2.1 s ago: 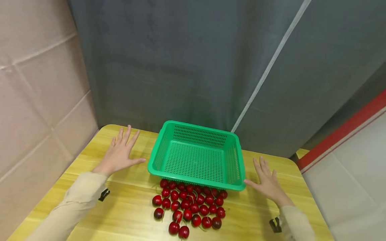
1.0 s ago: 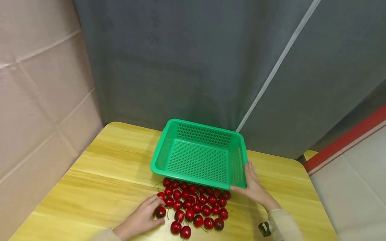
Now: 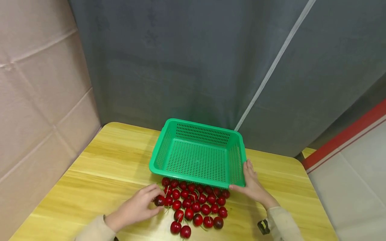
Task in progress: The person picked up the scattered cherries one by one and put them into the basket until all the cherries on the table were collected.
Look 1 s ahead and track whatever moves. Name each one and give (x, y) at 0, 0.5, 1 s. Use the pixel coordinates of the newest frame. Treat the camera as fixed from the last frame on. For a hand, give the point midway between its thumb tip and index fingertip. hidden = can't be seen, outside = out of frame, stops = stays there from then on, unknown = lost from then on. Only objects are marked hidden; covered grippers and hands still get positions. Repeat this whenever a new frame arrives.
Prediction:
dark red cherry: (159, 200) (171, 168) (189, 142)
left hand: (163, 205) (174, 173) (191, 146)

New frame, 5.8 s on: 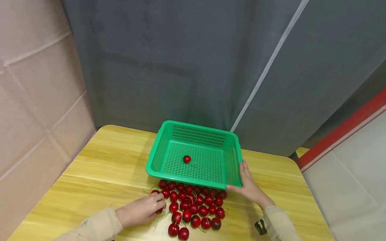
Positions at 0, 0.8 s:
red cherry: (159, 210) (180, 150)
left hand: (159, 214) (182, 154)

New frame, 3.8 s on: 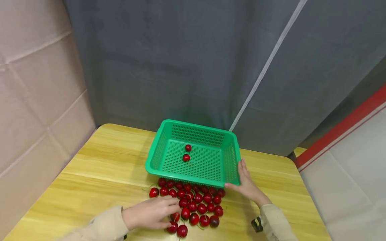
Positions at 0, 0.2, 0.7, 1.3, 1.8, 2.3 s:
red cherry: (173, 228) (173, 227) (172, 229) (175, 227) (186, 176) (188, 138)
left hand: (176, 222) (175, 230) (174, 234) (176, 232) (188, 180) (189, 141)

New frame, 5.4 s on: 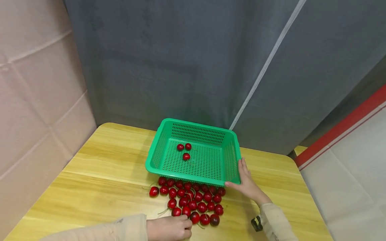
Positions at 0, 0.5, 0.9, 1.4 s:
red cherry: hidden hidden (187, 231) (190, 149)
left hand: outside outside (188, 237) (193, 155)

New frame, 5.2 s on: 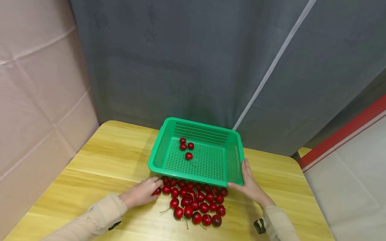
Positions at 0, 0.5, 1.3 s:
red cherry: (157, 191) (168, 191) (183, 129)
left hand: (159, 194) (172, 194) (184, 132)

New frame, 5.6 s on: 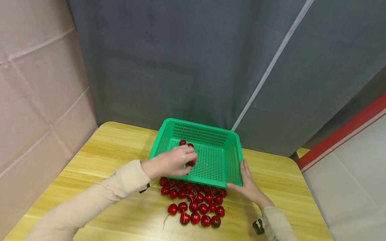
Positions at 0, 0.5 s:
red cherry: (191, 161) (179, 130)
left hand: (190, 167) (178, 133)

